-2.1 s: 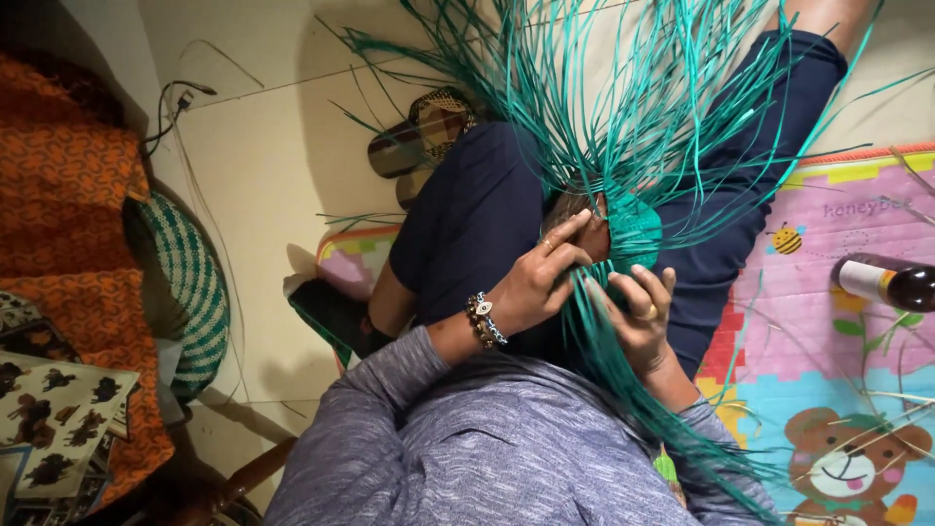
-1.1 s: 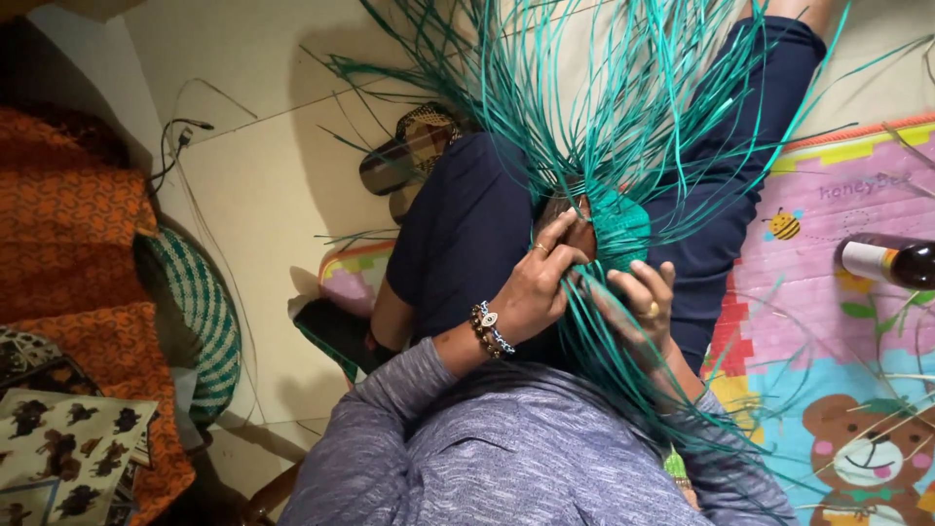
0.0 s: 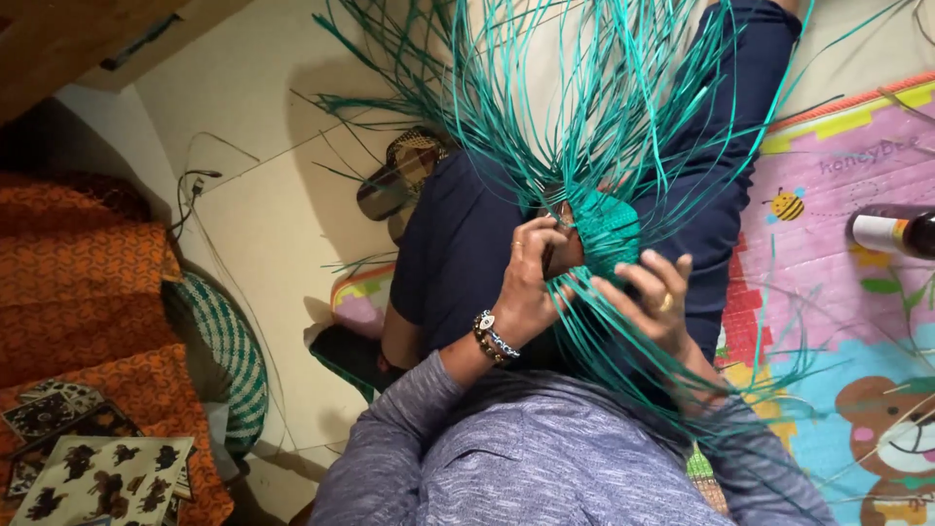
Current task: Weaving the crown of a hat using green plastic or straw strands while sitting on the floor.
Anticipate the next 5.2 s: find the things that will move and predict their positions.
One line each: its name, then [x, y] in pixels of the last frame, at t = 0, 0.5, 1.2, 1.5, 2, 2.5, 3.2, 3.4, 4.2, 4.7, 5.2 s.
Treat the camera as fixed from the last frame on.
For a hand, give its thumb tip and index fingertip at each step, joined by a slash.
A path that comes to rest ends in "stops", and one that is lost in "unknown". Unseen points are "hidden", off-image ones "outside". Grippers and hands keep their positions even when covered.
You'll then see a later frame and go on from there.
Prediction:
left hand: [572, 277]/[565, 243] [579, 274]/[575, 244] [592, 34]/[588, 20] [626, 268]/[631, 241] [583, 260]/[588, 260] [547, 281]/[544, 276] [544, 274]/[553, 262] [543, 273]/[550, 264] [446, 104]/[445, 109] [398, 259]/[396, 267] [529, 252]/[528, 244]
right hand: [599, 299]/[594, 282] [561, 385]/[548, 330] [855, 450]/[871, 447] [731, 336]/[732, 302] [610, 257]/[611, 256] [537, 362]/[519, 346] [561, 270]/[552, 261] [566, 271]/[554, 271] [550, 270]/[545, 237] [556, 259]/[548, 235] [611, 273]/[603, 312]

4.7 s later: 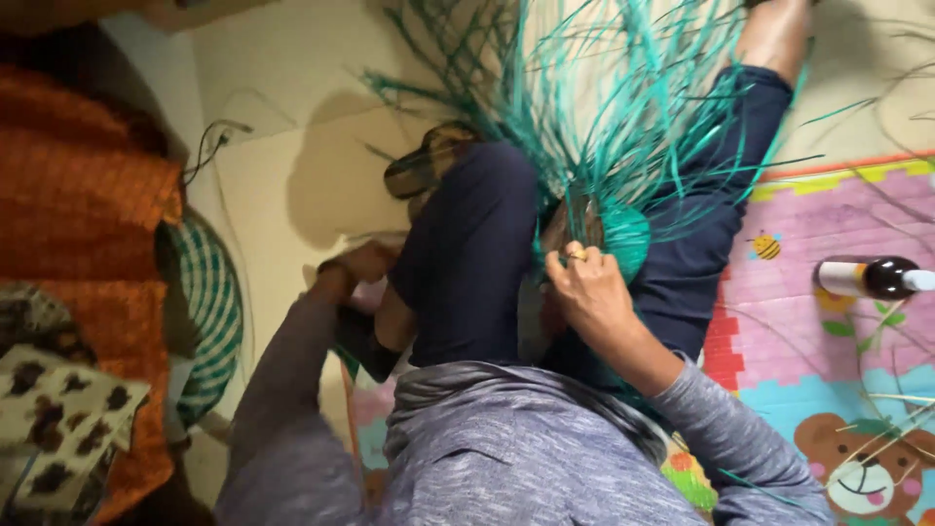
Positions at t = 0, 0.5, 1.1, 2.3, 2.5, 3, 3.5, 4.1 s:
partly woven green hat with long loose strands: [599, 241] [592, 257] [591, 251] [588, 264] [589, 264] [586, 266] [584, 264] [584, 255]
left hand: [398, 260]/[394, 268] [538, 266]/[537, 258] [557, 292]/[562, 259] [574, 272]/[577, 261] [569, 267]/[571, 251] [584, 293]/[578, 272] [583, 276]/[588, 276] [625, 251]/[619, 200]
right hand: [557, 279]/[554, 255] [611, 298]/[598, 334] [566, 267]/[566, 283] [573, 292]/[631, 252] [575, 292]/[638, 252] [598, 279]/[626, 244] [591, 284]/[599, 256] [583, 293]/[579, 256]

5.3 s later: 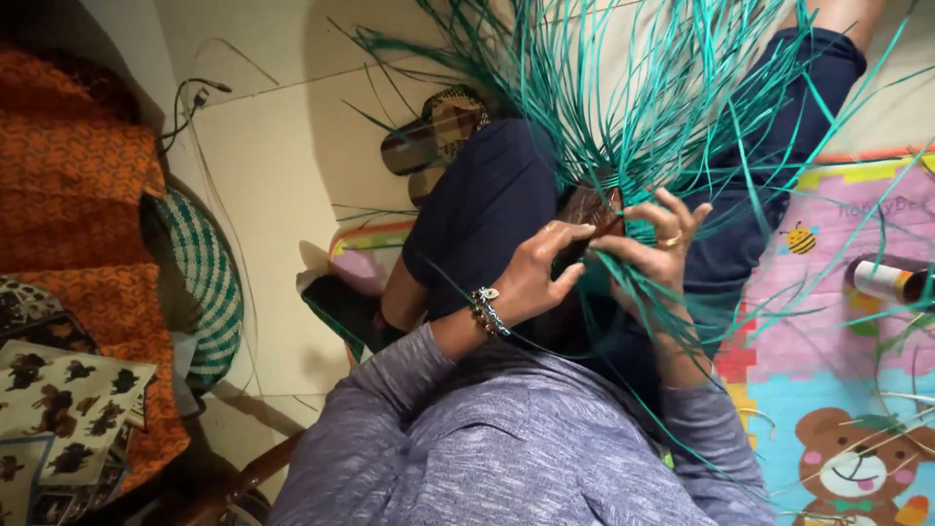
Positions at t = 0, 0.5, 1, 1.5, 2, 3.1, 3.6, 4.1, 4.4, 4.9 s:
left hand: [582, 266]/[594, 231] [586, 262]/[594, 254] [583, 270]/[595, 248] [582, 261]/[594, 251] [580, 268]/[595, 227] [582, 272]/[592, 224] [582, 270]/[593, 225] [589, 278]/[600, 258] [588, 274]/[598, 265] [586, 276]/[600, 247]
right hand: [596, 247]/[593, 243] [597, 289]/[590, 278] [610, 237]/[608, 246] [595, 287]/[590, 282] [611, 265]/[604, 242] [607, 252]/[610, 242] [608, 246]/[611, 236] [601, 272]/[608, 255] [602, 292]/[601, 287] [608, 273]/[605, 248]

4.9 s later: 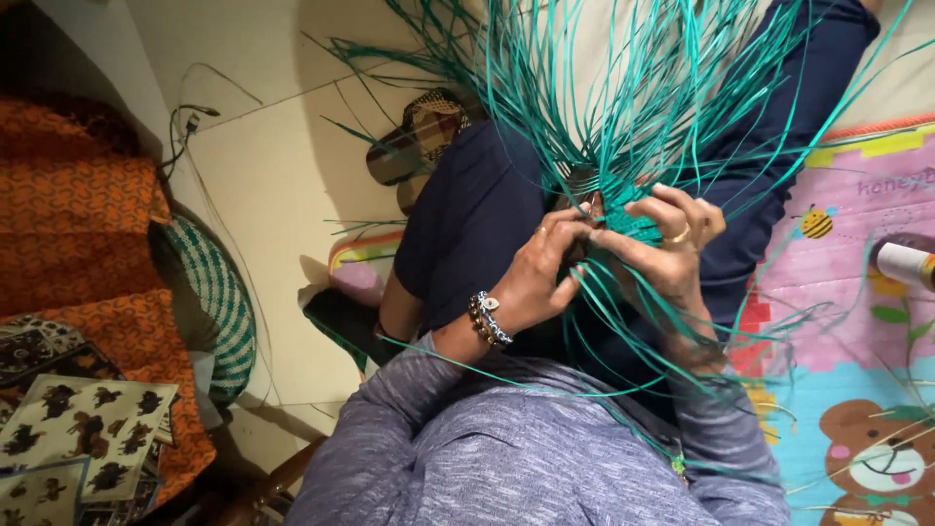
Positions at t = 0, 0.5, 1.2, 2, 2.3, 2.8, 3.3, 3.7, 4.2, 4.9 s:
left hand: [579, 268]/[591, 239] [583, 266]/[592, 240] [588, 260]/[598, 248] [592, 262]/[598, 253] [590, 261]/[585, 236] [591, 260]/[574, 210] [592, 258]/[581, 206] [592, 262]/[581, 207] [595, 263]/[586, 206] [600, 251]/[577, 208]
right hand: [598, 265]/[595, 240] [612, 281]/[606, 248] [599, 289]/[597, 282] [604, 285]/[608, 270] [607, 285]/[616, 283] [609, 262]/[630, 263] [680, 269]/[662, 261] [660, 257]/[674, 241] [627, 258]/[634, 260] [535, 315]/[531, 310]

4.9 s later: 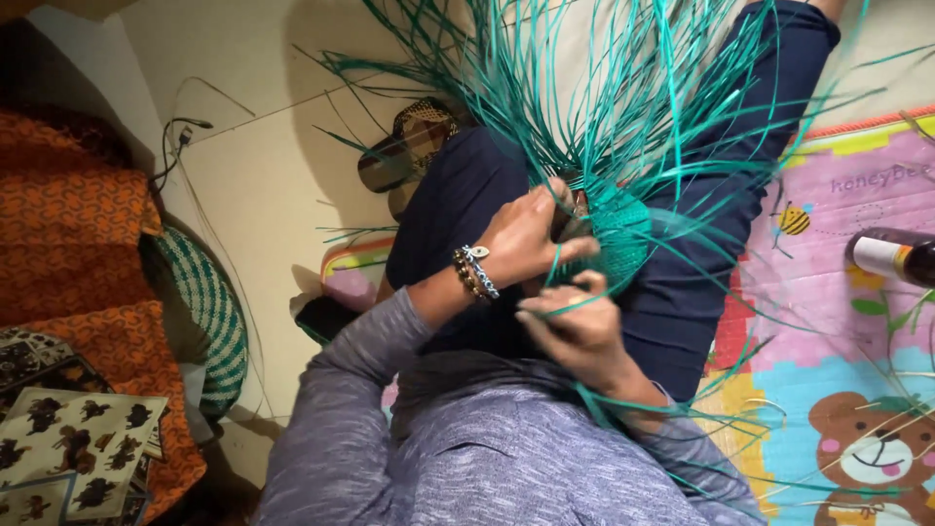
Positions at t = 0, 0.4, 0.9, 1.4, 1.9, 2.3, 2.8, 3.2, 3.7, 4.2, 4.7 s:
partly woven green hat with long loose strands: [602, 234] [589, 229] [589, 222] [588, 217] [590, 216] [590, 214] [592, 198] [596, 198] [583, 210] [591, 213] [594, 211]
left hand: [589, 251]/[566, 209] [544, 270]/[535, 261] [542, 263]/[550, 255] [541, 261]/[551, 249] [548, 257]/[553, 250] [542, 244]/[541, 242] [462, 72]/[453, 83] [383, 210]/[375, 208] [506, 212]/[511, 203] [554, 244]/[558, 222] [561, 245]/[565, 215]
right hand: [526, 315]/[522, 310] [597, 277]/[583, 263] [578, 278]/[582, 250] [558, 254]/[548, 243] [566, 255]/[554, 257] [557, 264]/[540, 243] [567, 255]/[550, 221] [571, 241]/[552, 216] [568, 261]/[564, 237] [573, 261]/[559, 250] [580, 255]/[581, 241]

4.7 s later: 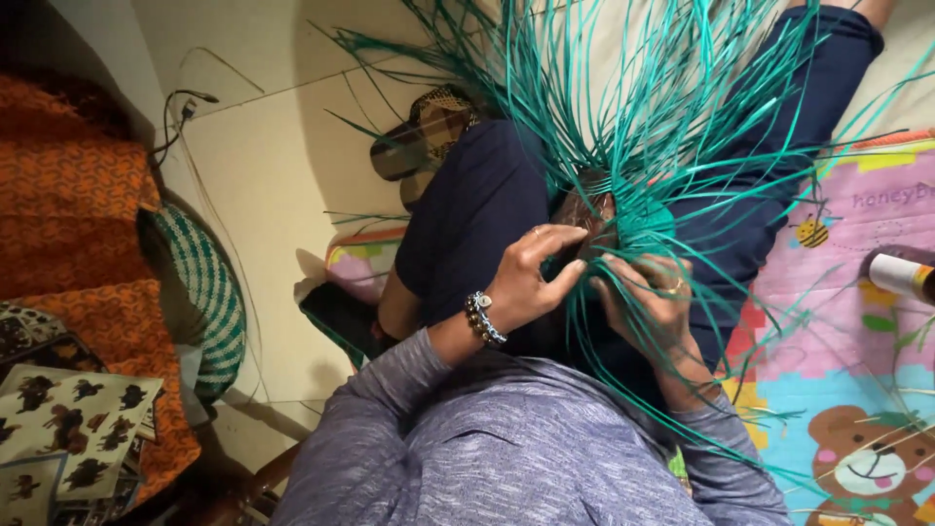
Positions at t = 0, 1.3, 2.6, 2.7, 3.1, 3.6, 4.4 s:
partly woven green hat with long loose strands: [618, 231] [607, 245] [600, 242] [602, 242] [602, 232] [615, 235] [614, 238]
left hand: [580, 263]/[587, 232] [595, 266]/[597, 241] [621, 280]/[629, 211] [586, 281]/[584, 232] [567, 264]/[573, 260] [574, 275]/[586, 260] [578, 271]/[588, 262]
right hand: [600, 274]/[603, 261] [636, 260]/[643, 256] [610, 266]/[594, 236] [578, 267]/[576, 257] [575, 301]/[575, 277] [586, 277]/[587, 264] [592, 297]/[585, 289]

